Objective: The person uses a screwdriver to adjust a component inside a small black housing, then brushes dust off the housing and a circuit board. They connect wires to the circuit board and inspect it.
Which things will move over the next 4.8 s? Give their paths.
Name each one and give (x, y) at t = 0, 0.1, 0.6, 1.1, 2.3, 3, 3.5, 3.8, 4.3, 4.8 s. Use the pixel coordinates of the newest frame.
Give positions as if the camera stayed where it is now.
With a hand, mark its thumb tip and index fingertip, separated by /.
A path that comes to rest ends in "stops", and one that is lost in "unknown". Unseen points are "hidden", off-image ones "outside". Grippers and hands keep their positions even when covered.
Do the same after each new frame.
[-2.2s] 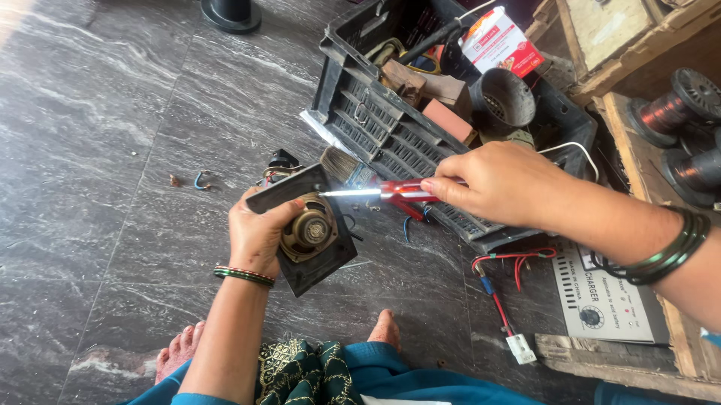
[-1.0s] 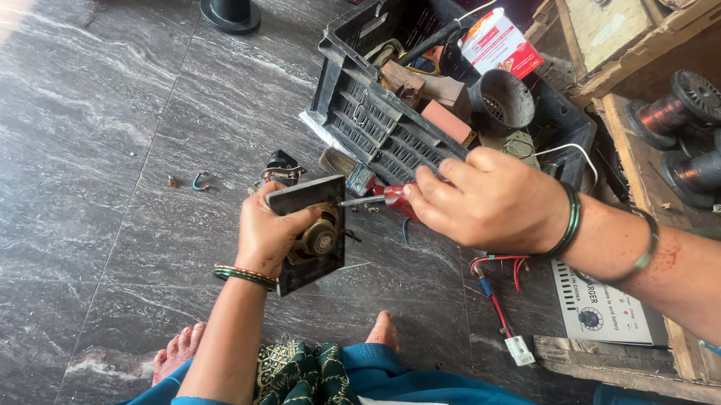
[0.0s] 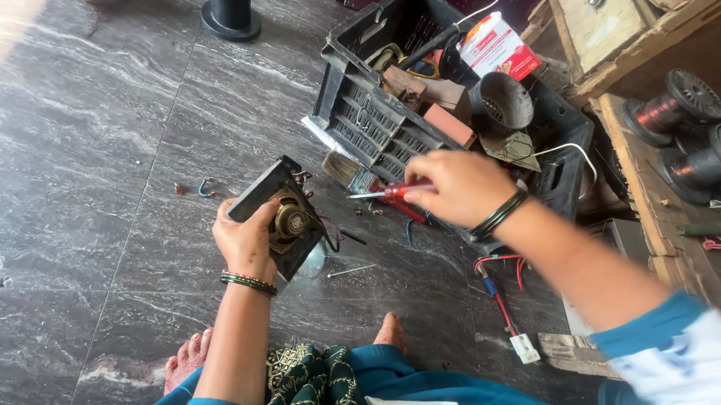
black square speaker housing: (282, 218) (285, 221) (285, 215) (296, 195) (304, 148) (309, 152) (306, 156) (311, 154) (330, 160) (319, 131)
red-handled screwdriver: (391, 192) (384, 209) (369, 258) stops
red-handled paintbrush: (372, 186) (372, 186) (365, 187) (349, 182) (437, 168) (404, 156) (435, 148) (425, 165) (436, 158) (417, 197)
left hand: (272, 197)/(252, 197) (277, 203)/(256, 202) (267, 195)/(258, 191) (268, 166)/(279, 167) (327, 97)/(334, 101) (320, 101)/(323, 94) (315, 99)/(301, 118) (309, 86)/(302, 110) (326, 129)/(327, 123) (300, 100)/(307, 91)
right hand: (407, 196)/(413, 183) (399, 216)/(406, 208) (387, 214)/(396, 195) (355, 212)/(366, 211) (456, 204)/(448, 176) (432, 206)/(425, 180) (441, 202)/(447, 178) (436, 212)/(438, 187) (459, 205)/(465, 180) (459, 231)/(452, 213)

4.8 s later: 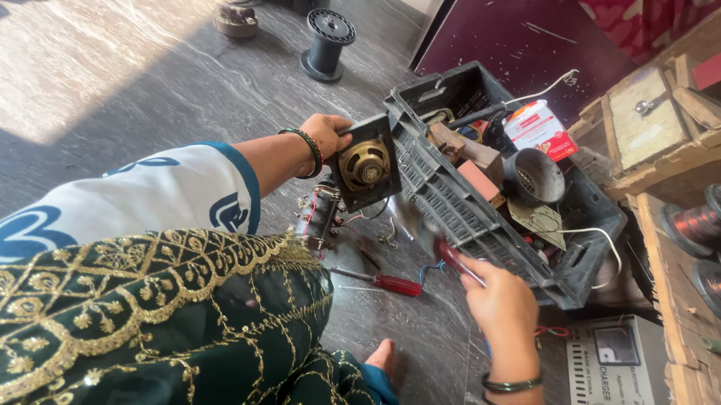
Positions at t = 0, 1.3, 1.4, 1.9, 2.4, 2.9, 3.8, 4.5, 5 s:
black square speaker housing: (364, 164) (368, 154) (368, 153) (370, 155) (367, 156) (363, 177) (344, 161) (341, 154) (363, 148)
red-handled paintbrush: (434, 239) (456, 216) (431, 198) (404, 213) (397, 232) (388, 218) (383, 206) (422, 213) (377, 221)
left hand: (355, 134)/(362, 129) (355, 129)/(357, 122) (356, 127)/(359, 123) (360, 136)/(359, 130) (357, 133)/(353, 125) (376, 131)/(368, 148) (352, 107)/(343, 124) (348, 108)/(338, 123) (366, 122)/(357, 125)
right hand: (469, 287)/(468, 269) (468, 261)/(476, 242) (450, 257)/(460, 235) (425, 258)/(432, 235) (423, 272)/(427, 250) (405, 268)/(413, 240) (417, 267)/(421, 241) (439, 263)/(447, 242) (410, 269)/(415, 250)

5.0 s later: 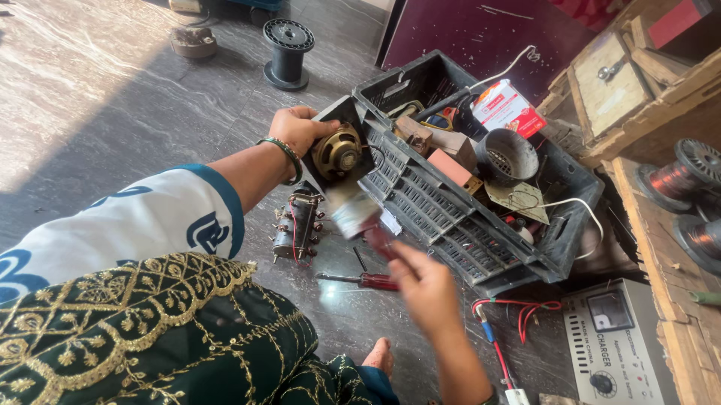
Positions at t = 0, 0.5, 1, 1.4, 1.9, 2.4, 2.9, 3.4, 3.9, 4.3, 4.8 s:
black square speaker housing: (337, 150) (342, 158) (339, 157) (340, 156) (322, 176) (314, 168) (319, 166) (324, 148) (330, 153) (345, 165) (414, 235)
red-handled paintbrush: (362, 220) (390, 217) (366, 226) (412, 206) (367, 215) (400, 216) (428, 211) (408, 199) (431, 208) (432, 181) (479, 227)
left hand: (336, 124)/(328, 128) (349, 138)/(339, 136) (348, 141)/(339, 138) (342, 133)/(333, 133) (327, 150)/(316, 142) (312, 139)/(302, 138) (318, 136)/(309, 136) (324, 123)/(314, 120) (333, 138)/(323, 131) (350, 156)/(344, 143) (400, 236)/(409, 230)
right hand: (400, 263)/(403, 243) (408, 257)/(410, 238) (401, 263)/(401, 246) (430, 248)/(434, 230) (395, 255)/(399, 231) (418, 258)/(424, 240) (444, 252)/(452, 234) (425, 250)/(432, 227) (442, 251)/(455, 237) (442, 248)/(452, 227) (442, 248)/(428, 248)

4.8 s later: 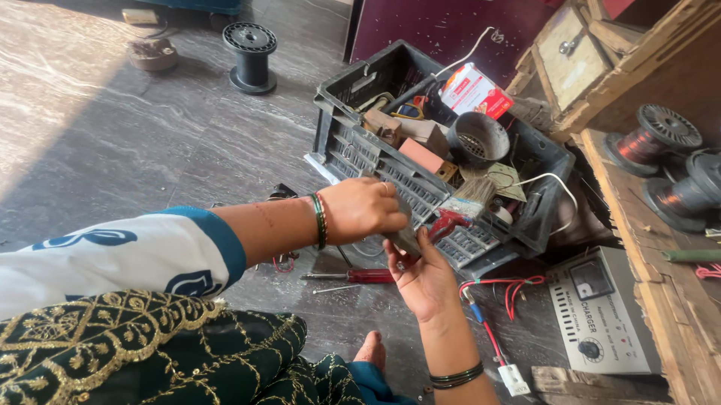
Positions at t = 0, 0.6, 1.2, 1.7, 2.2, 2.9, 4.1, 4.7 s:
black square speaker housing: (397, 225) (383, 211) (315, 175) (318, 182) (309, 184) (311, 186) (309, 172) (314, 181)
red-handled paintbrush: (460, 210) (457, 194) (346, 204) (348, 216) (397, 219) (390, 216) (370, 197) (337, 222)
left hand: (382, 228)/(390, 221) (364, 204)/(361, 208) (297, 145)/(295, 146) (306, 156)/(300, 151) (299, 159)/(295, 154) (300, 159)/(296, 155) (295, 142)/(293, 143) (307, 155)/(302, 151)
right hand: (426, 236)/(413, 236) (389, 237)/(401, 241) (377, 251)/(380, 227) (378, 248)/(379, 226) (404, 247)/(406, 229) (403, 249)/(407, 233) (386, 244)/(393, 218) (364, 262)/(363, 234)

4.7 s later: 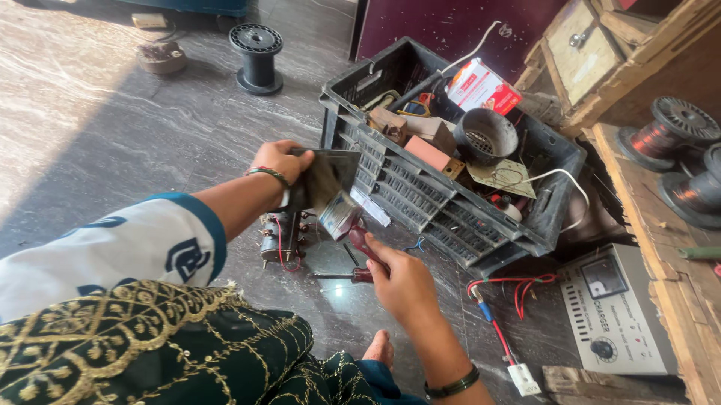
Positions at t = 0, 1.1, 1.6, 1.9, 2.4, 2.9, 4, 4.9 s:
black square speaker housing: (321, 180) (316, 182) (328, 191) (327, 190) (326, 181) (324, 175) (306, 169) (308, 192)
red-handled paintbrush: (344, 220) (367, 210) (376, 203) (380, 206) (371, 205) (337, 225) (324, 229) (380, 208)
left hand: (314, 154)/(308, 150) (312, 148)/(309, 151) (323, 157)/(324, 163) (324, 161)/(322, 161) (318, 153)/(321, 156) (307, 143)/(309, 145) (293, 137)/(305, 142) (305, 178)/(308, 170)
right hand: (371, 260)/(370, 232) (387, 253)/(393, 222) (389, 253)/(397, 226) (391, 253)/(398, 227) (389, 253)/(395, 226) (362, 271)/(365, 245) (355, 270)/(357, 239) (396, 249)/(401, 224)

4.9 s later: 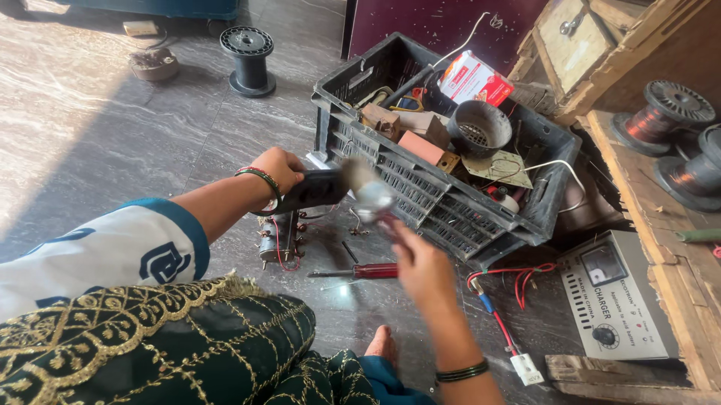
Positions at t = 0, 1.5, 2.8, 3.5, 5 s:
black square speaker housing: (306, 191) (316, 180) (305, 172) (303, 178) (307, 189)
red-handled paintbrush: (377, 205) (401, 188) (383, 210) (387, 207) (372, 208)
left hand: (303, 178)/(305, 170) (290, 153)/(296, 152) (254, 169)/(266, 149) (272, 144)/(275, 152) (288, 156)/(285, 159)
right hand: (395, 245)/(399, 219) (420, 232)/(426, 211) (404, 242)/(410, 222) (396, 238)/(400, 219) (382, 247)/(387, 227)

